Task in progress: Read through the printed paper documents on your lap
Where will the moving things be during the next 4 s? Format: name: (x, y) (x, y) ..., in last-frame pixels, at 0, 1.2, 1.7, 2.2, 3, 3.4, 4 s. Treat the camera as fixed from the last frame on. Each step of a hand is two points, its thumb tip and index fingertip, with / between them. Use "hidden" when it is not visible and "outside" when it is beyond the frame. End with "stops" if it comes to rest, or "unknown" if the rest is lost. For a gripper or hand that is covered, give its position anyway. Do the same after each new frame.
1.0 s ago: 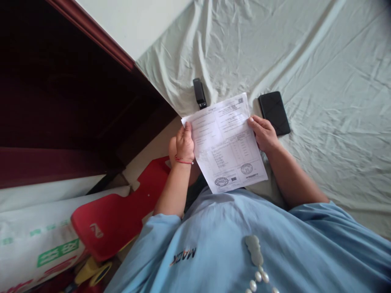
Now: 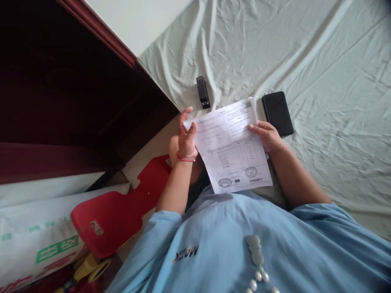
right hand: (248, 126)/(246, 129) (245, 122)/(241, 124) (243, 124)/(239, 124) (247, 120)/(243, 120) (247, 121)/(242, 122) (247, 120)/(242, 122) (247, 119)/(251, 128)

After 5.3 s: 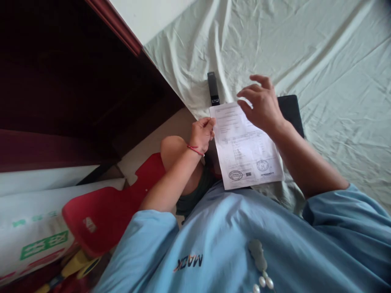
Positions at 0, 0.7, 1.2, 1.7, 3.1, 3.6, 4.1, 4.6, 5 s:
stack of printed paper documents: (247, 144) (249, 147) (250, 148) (250, 149) (246, 134) (245, 134) (245, 134) (246, 137) (232, 146)
left hand: (220, 114)/(215, 125) (220, 106)/(216, 119) (221, 110)/(217, 120) (221, 114)/(214, 121) (216, 103)/(210, 104) (212, 107)/(209, 106) (214, 107)/(208, 107) (217, 110)/(212, 108) (199, 126)/(195, 128)
right hand: (239, 101)/(234, 99) (226, 106)/(223, 110) (227, 111)/(229, 116) (226, 114)/(226, 114) (222, 90)/(217, 91) (222, 99)/(208, 97) (221, 102)/(207, 100) (224, 96)/(209, 95) (285, 131)/(274, 129)

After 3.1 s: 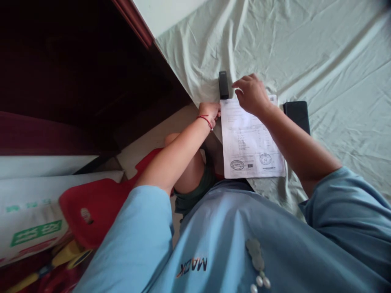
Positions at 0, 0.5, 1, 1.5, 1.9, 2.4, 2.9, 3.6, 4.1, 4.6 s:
stack of printed paper documents: (252, 137) (251, 136) (251, 137) (252, 140) (237, 147) (239, 148) (239, 149) (242, 148) (246, 148) (255, 151)
left hand: (225, 103)/(218, 104) (220, 107)/(218, 105) (222, 107)/(217, 106) (225, 110)/(221, 108) (206, 125)/(202, 126) (207, 127)/(204, 128) (224, 160)/(217, 166) (225, 167)/(219, 172) (228, 166)/(220, 170) (233, 162)/(228, 170)
right hand: (232, 90)/(227, 92) (232, 100)/(218, 96) (231, 103)/(216, 99) (234, 97)/(219, 94) (293, 136)/(282, 134) (268, 162)/(260, 158) (270, 162)/(261, 158) (273, 159)/(272, 160) (275, 162)/(275, 165) (290, 161)/(304, 174)

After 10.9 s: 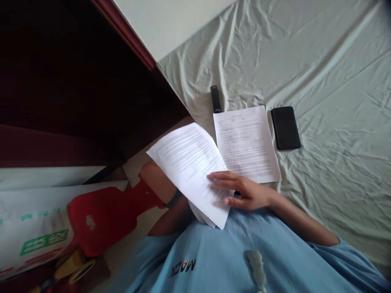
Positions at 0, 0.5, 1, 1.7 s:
stack of printed paper documents: (225, 161) (228, 160) (242, 152) (241, 152)
right hand: (224, 203)/(208, 185) (230, 195)/(222, 174) (271, 164)/(281, 157) (266, 158)/(267, 155)

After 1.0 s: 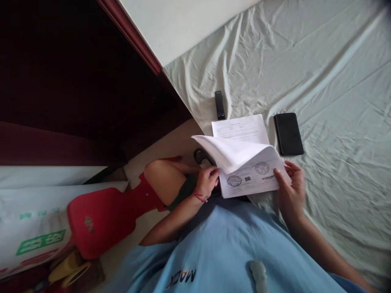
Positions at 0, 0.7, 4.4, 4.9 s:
stack of printed paper documents: (244, 157) (244, 157) (258, 165) (252, 164)
right hand: (274, 170)/(284, 163) (269, 164)/(270, 160) (272, 170)/(269, 172) unknown

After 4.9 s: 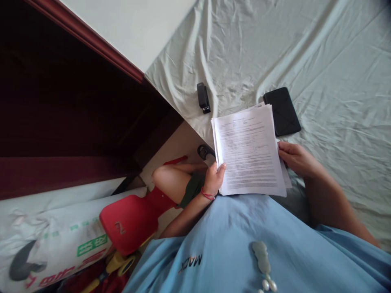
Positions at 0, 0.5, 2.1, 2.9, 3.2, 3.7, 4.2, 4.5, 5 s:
stack of printed paper documents: (248, 152) (248, 151) (241, 140) (237, 151) (241, 156) (246, 157) (246, 155) (244, 155) (234, 161)

